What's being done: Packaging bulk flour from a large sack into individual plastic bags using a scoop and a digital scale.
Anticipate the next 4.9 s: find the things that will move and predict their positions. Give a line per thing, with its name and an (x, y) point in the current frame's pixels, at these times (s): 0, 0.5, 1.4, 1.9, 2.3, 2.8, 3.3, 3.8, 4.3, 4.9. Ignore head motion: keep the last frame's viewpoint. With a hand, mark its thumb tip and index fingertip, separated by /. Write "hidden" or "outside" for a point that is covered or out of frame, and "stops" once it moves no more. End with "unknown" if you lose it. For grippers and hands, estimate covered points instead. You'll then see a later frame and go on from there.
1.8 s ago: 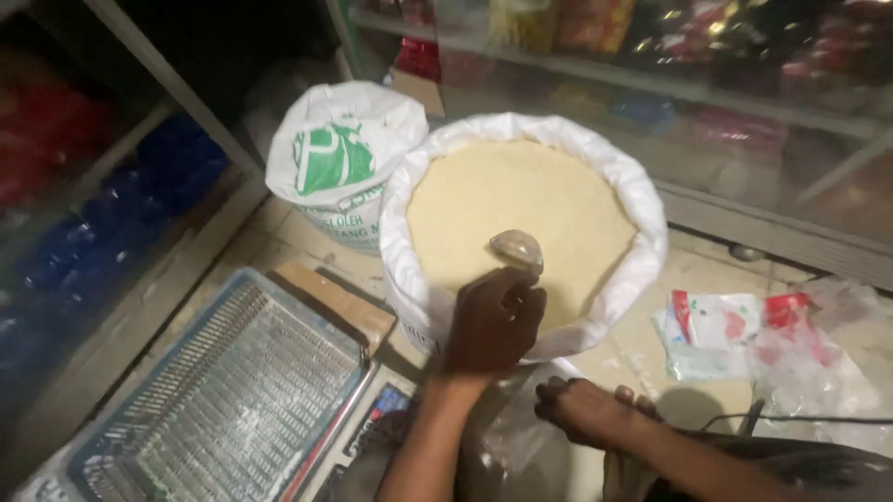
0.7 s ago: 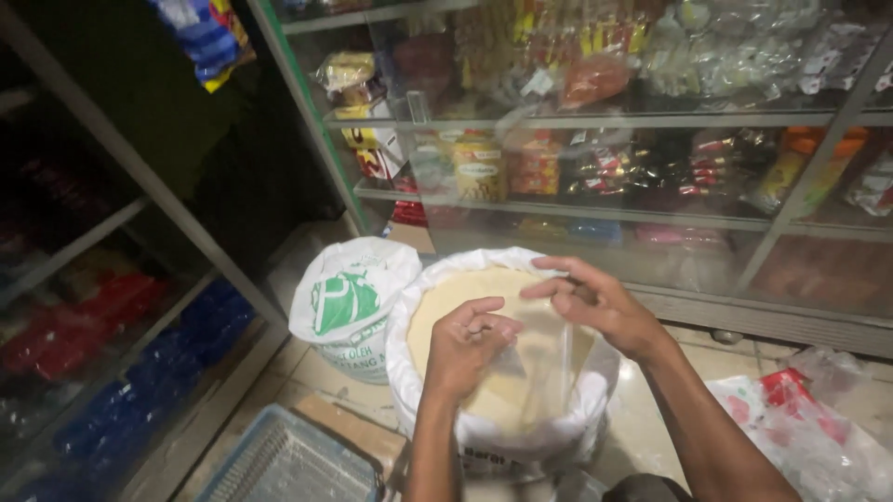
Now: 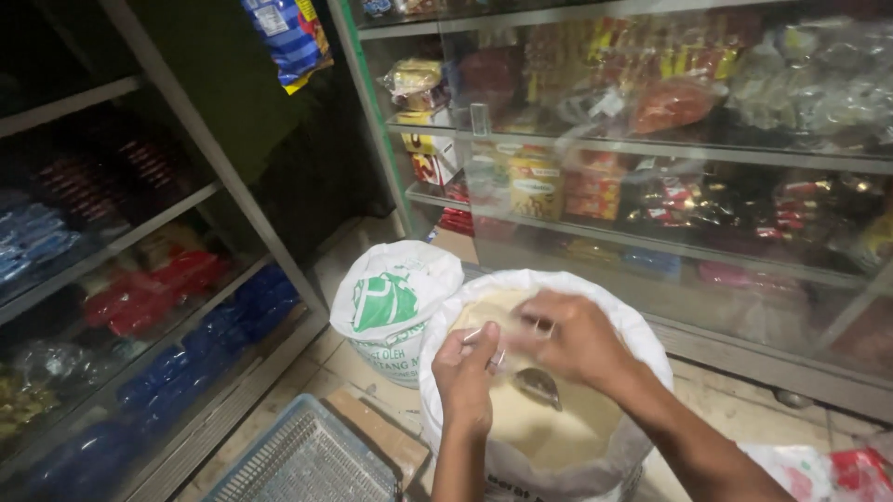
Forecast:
small clear plastic bag: (502, 351) (507, 348) (509, 329) (518, 347) (546, 347) (554, 348) (538, 339) (514, 327) (504, 362) (453, 354)
metal scoop with wooden handle: (537, 388) (537, 388) (537, 388) (537, 388) (537, 388) hidden hidden hidden hidden (557, 370)
left hand: (488, 329)/(491, 333) (501, 344)/(487, 351) (500, 337)/(506, 327) (507, 342)/(512, 334) (525, 347)/(532, 342) (548, 356)/(545, 356) (527, 343)/(543, 351) (488, 327)/(483, 332) (479, 359)/(484, 338) (439, 353)/(438, 341)
right hand: (513, 342)/(517, 318) (525, 331)/(518, 322) (522, 317)/(516, 308) (528, 332)/(514, 339) (538, 353)/(544, 358) (589, 327)/(563, 315) (571, 333)/(573, 337) (538, 373)/(543, 381) (526, 362)/(535, 372) (573, 353)/(581, 348)

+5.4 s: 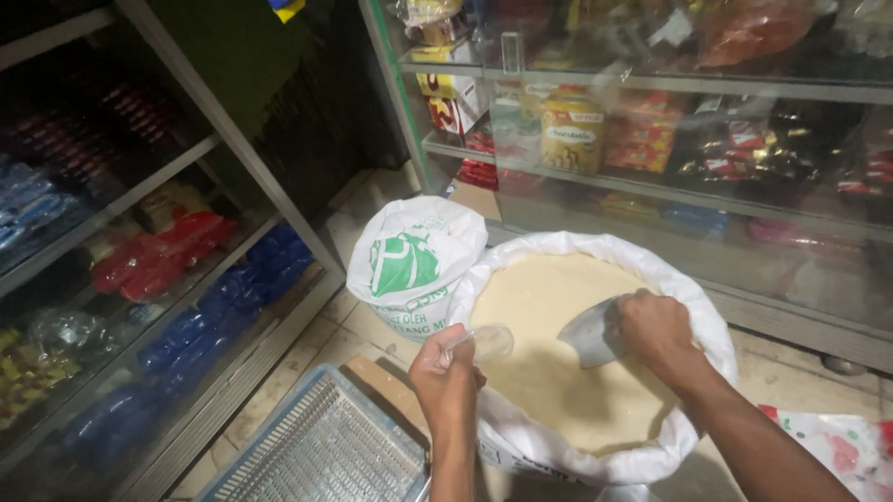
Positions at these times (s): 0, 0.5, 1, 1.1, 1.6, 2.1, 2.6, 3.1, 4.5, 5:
small clear plastic bag: (484, 344) (490, 344) (522, 339) (525, 339) (548, 336) (559, 330) (563, 329) (566, 329) (518, 354) (526, 348)
metal scoop with wooden handle: (594, 333) (561, 351) (585, 365) (596, 361) (626, 319) (613, 312) (605, 306) (588, 304) (544, 305) (579, 306)
left hand: (466, 344)/(465, 330) (460, 340)/(467, 333) (502, 331)/(504, 331) (502, 331)/(506, 330) (523, 323)/(521, 337) (551, 311)/(552, 316) (547, 311)/(550, 315) (548, 316)/(550, 315) (491, 338)/(501, 336) (505, 329)/(507, 316)
right hand: (618, 323)/(634, 316) (573, 353)/(565, 354) (624, 355)/(633, 358) (634, 351)/(643, 345) (691, 317)/(689, 303) (665, 297)/(684, 280) (651, 272)/(664, 260) (619, 243)/(622, 254) (550, 312)/(560, 310) (626, 299)/(641, 301)

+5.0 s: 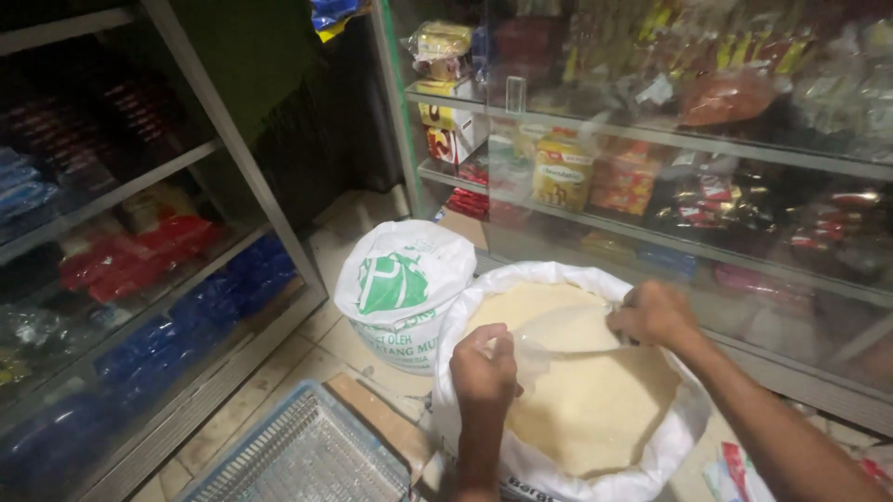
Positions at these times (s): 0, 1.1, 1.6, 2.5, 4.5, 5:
small clear plastic bag: (526, 365) (555, 369) (558, 374) (559, 367) (555, 349) (557, 349)
metal scoop with wooden handle: (572, 329) (596, 319) (596, 319) (584, 316) (610, 363) (610, 363)
left hand: (507, 345)/(508, 333) (538, 333)/(542, 334) (541, 333)/(545, 335) (543, 333)/(547, 336) (536, 321)/(544, 318) (536, 323)/(542, 320)
right hand: (616, 325)/(629, 327) (644, 295)/(659, 293) (636, 294)/(653, 286) (608, 263)/(610, 273) unknown

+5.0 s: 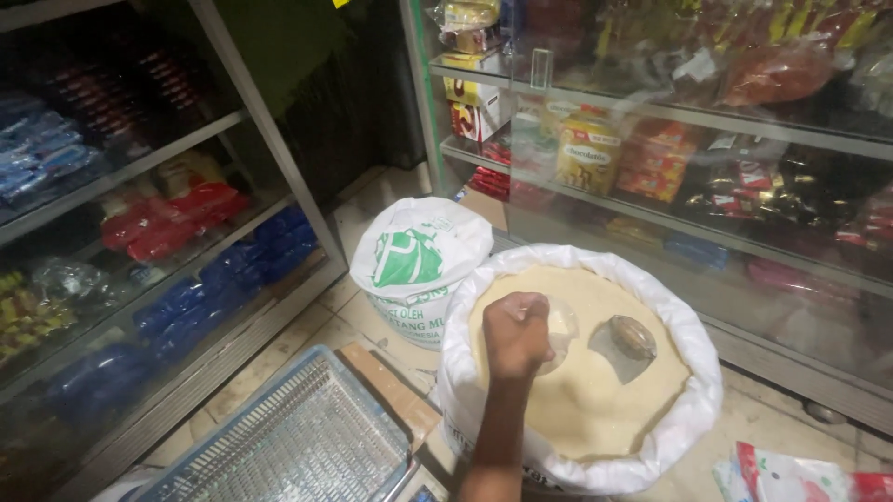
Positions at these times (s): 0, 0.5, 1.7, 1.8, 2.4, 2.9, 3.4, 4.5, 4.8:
small clear plastic bag: (557, 332) (554, 338) (554, 350) (551, 351) (549, 351) (554, 319) (495, 373) outside outside
left hand: (537, 304)/(544, 301) (535, 306)/(543, 306) (542, 320)/(553, 321) (539, 312)/(548, 308) (582, 409)/(532, 336) (526, 308)/(543, 307) (451, 320)/(455, 324) outside outside

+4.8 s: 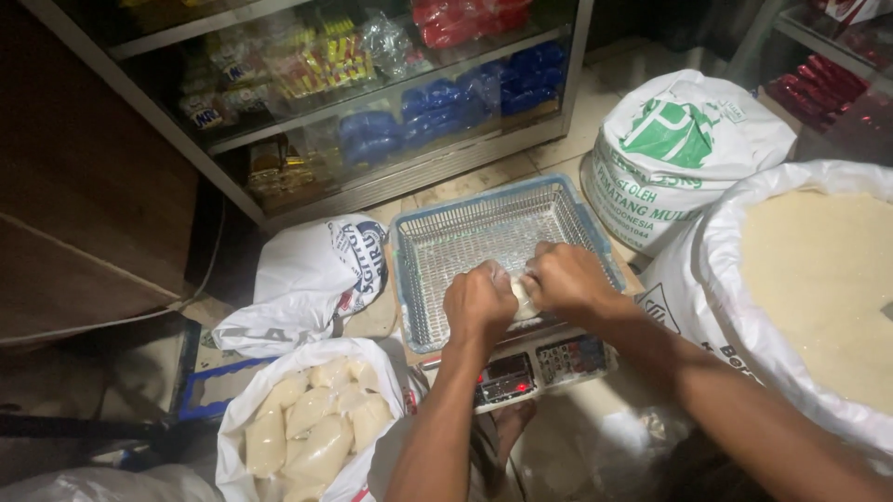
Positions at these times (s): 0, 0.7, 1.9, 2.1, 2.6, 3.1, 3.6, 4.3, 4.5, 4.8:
small clear plastic bag: (522, 296) (522, 305) (515, 306) (523, 306) (522, 306) (537, 297) (533, 306) (515, 310) stops
metal scoop with wooden handle: outside outside outside outside outside outside outside (571, 275) (530, 286) (519, 295)
left hand: (504, 279)/(502, 291) (505, 293)/(494, 296) (499, 290)/(496, 299) (500, 286)/(498, 299) (504, 275)/(498, 266) (545, 270)/(536, 261) (525, 261)/(522, 255) (502, 314)/(491, 319) (496, 326)/(492, 315) (502, 304)/(498, 315)
right hand: (524, 284)/(542, 286) (536, 288)/(535, 291) (517, 288)/(525, 290) (527, 295)/(533, 296) (687, 248)/(680, 232) outside outside (602, 241)/(592, 228) (547, 263)/(541, 252) (528, 267)/(539, 274)

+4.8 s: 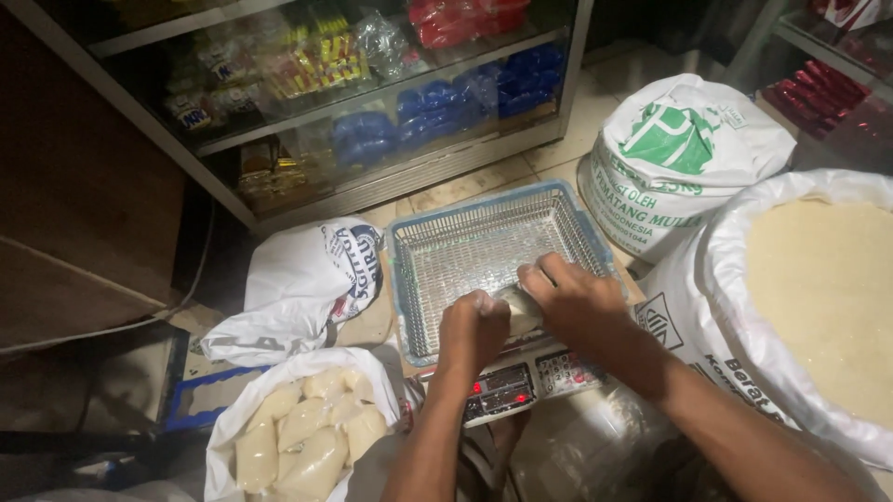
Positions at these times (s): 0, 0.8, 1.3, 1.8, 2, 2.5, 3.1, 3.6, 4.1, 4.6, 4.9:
metal scoop with wooden handle: (520, 303) (557, 287) (575, 285) (623, 273) (700, 251) outside (572, 286) (525, 302) (548, 292) (576, 283) (577, 285)
left hand: (502, 311)/(498, 321) (491, 301)/(495, 301) (485, 298)/(488, 292) (480, 297)/(485, 286) (480, 294)/(486, 283) (479, 285)/(485, 280) (502, 301)/(499, 295) (497, 305)/(494, 293) (492, 301)/(491, 293) (475, 287)/(470, 270) (474, 288)/(469, 273)
right hand: (529, 273)/(540, 280) (583, 286)/(572, 248) (602, 284)/(607, 253) (661, 275)/(662, 242) (749, 262)/(755, 228) outside (603, 275)/(590, 245) (540, 279)/(537, 278) (572, 289)/(562, 257) (604, 281)/(610, 252) (606, 282)/(613, 255)

